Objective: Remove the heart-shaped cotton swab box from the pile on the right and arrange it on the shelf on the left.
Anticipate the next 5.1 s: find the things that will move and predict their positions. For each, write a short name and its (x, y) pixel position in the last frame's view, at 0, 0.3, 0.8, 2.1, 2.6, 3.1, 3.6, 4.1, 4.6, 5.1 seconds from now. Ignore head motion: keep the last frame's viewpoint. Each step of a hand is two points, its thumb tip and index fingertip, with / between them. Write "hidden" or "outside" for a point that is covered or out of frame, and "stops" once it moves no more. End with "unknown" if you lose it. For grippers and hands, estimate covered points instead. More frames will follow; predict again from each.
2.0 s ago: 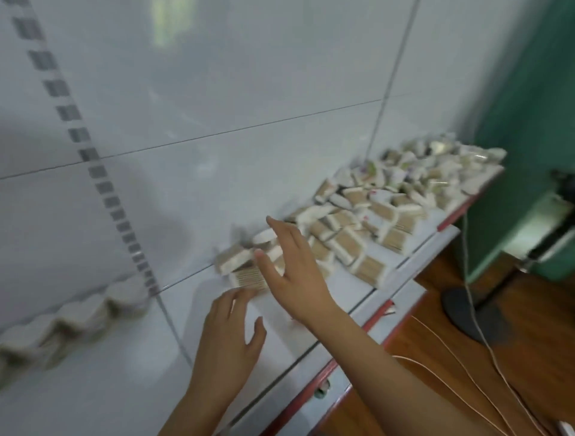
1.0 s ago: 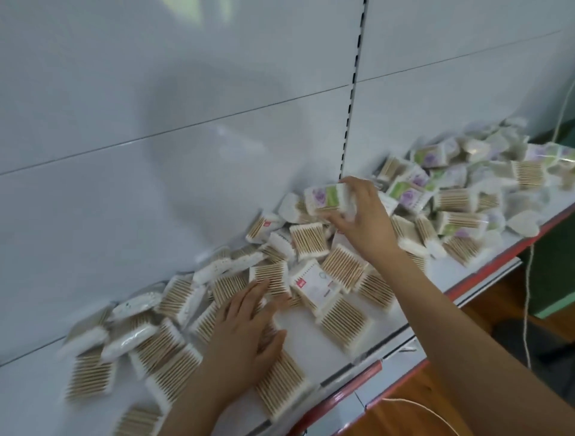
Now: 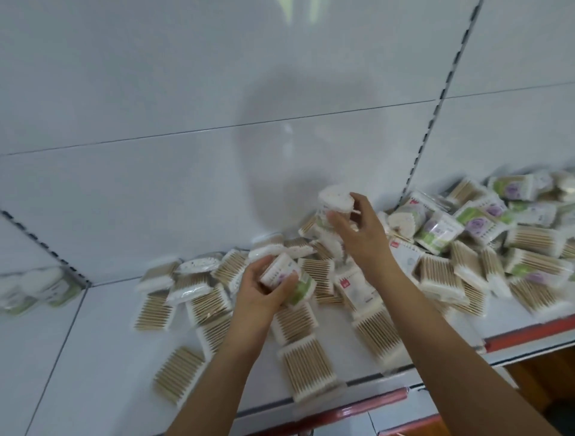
heart-shaped cotton swab box: (287, 279) (160, 315) outside outside stops
heart-shaped cotton swab box: (334, 207) (218, 269) outside outside outside outside outside hidden hidden hidden
heart-shaped cotton swab box: (438, 232) hidden hidden hidden hidden hidden hidden hidden (432, 231) (429, 223)
left hand: (295, 277)/(279, 258) (149, 311)/(141, 291) outside outside outside outside outside (95, 336)/(117, 299) (371, 348)/(366, 294) (379, 287)/(371, 261)
right hand: (327, 212)/(337, 199) (222, 259)/(214, 252) outside outside outside outside/(3, 345) outside/(0, 347) (73, 259)/(109, 223) (413, 238)/(447, 208) (418, 231)/(460, 201)

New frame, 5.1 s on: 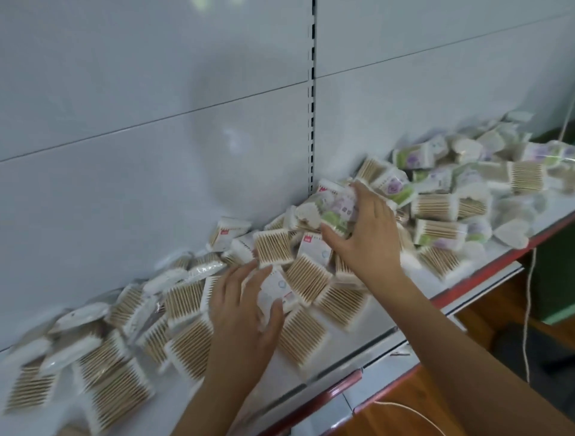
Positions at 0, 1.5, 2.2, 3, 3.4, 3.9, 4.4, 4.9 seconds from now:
heart-shaped cotton swab box: (340, 209) (186, 309) outside outside outside outside outside outside
heart-shaped cotton swab box: (305, 216) (278, 221) outside outside outside outside outside outside
left hand: (280, 298)/(273, 268) (186, 305)/(173, 278) outside outside outside outside outside outside
right hand: (321, 223)/(357, 184) (260, 253)/(276, 187) outside outside outside outside outside outside

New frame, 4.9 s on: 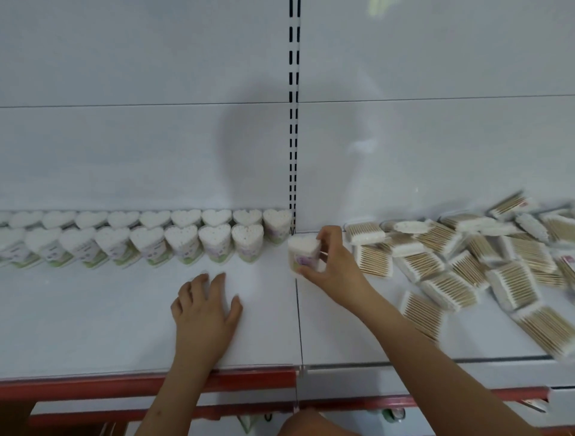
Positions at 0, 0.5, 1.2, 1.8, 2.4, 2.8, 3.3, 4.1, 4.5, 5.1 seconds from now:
heart-shaped cotton swab box: (305, 253) (281, 250) (280, 236) stops
heart-shaped cotton swab box: hidden hidden hidden hidden outside outside outside outside (495, 254) (270, 279)
heart-shaped cotton swab box: hidden hidden hidden outside outside outside outside outside (517, 236) (311, 275)
left hand: (236, 297)/(219, 280) (236, 297)/(220, 280) (273, 286)/(271, 269) outside outside outside outside outside (505, 253)/(471, 236) (285, 284)/(257, 267)
right hand: (296, 265)/(315, 239) (275, 269)/(290, 247) (332, 231)/(352, 204) outside outside outside outside outside (558, 236)/(505, 211) (308, 300)/(303, 256)

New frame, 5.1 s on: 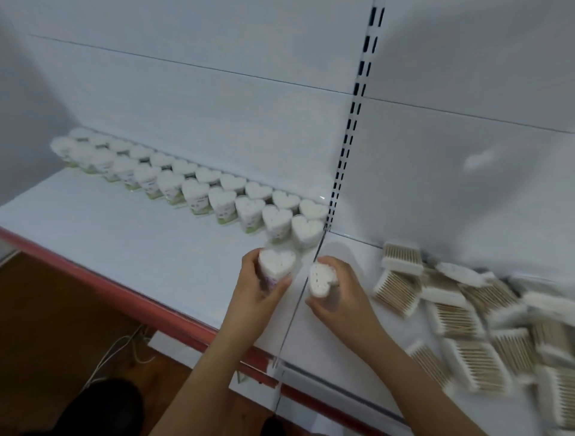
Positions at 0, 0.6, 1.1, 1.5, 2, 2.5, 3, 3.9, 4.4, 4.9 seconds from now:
heart-shaped cotton swab box: (276, 267) (272, 267) (301, 252) stops
heart-shaped cotton swab box: (322, 279) (321, 279) (326, 276) (314, 281) (259, 252) (266, 240) hidden hidden hidden hidden
left hand: (289, 277)/(270, 251) (279, 283)/(263, 254) (305, 272)/(292, 245) (300, 300)/(290, 258) (272, 263)/(250, 240) (278, 267)/(243, 241) (515, 386)/(516, 335) outside outside outside
right hand: (306, 302)/(318, 259) (310, 281)/(334, 243) (305, 298)/(344, 255) (298, 300)/(316, 262) (322, 289)/(326, 268) (326, 291)/(331, 271) outside outside outside outside

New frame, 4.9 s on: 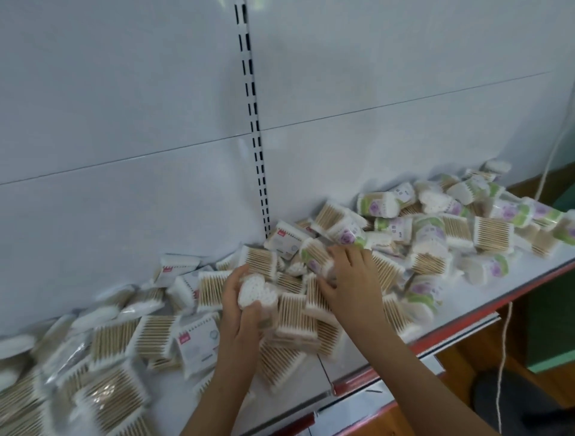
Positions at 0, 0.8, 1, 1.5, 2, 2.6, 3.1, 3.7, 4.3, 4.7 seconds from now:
heart-shaped cotton swab box: (257, 297) (154, 405) outside outside hidden outside outside outside stops
heart-shaped cotton swab box: (317, 258) (169, 311) (166, 312) outside outside outside outside outside outside outside
left hand: (255, 310)/(255, 269) (168, 378)/(173, 352) (124, 401)/(131, 374) outside unknown
right hand: (318, 277)/(330, 251) (203, 340)/(197, 311) (165, 339)/(179, 293) outside outside outside outside outside outside outside

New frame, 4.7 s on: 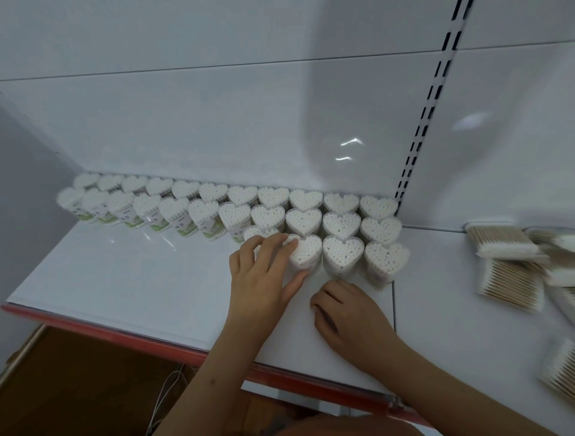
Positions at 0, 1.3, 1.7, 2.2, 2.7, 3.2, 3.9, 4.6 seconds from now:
left hand: (302, 265)/(289, 242) outside unknown
right hand: (316, 304)/(315, 309) outside unknown

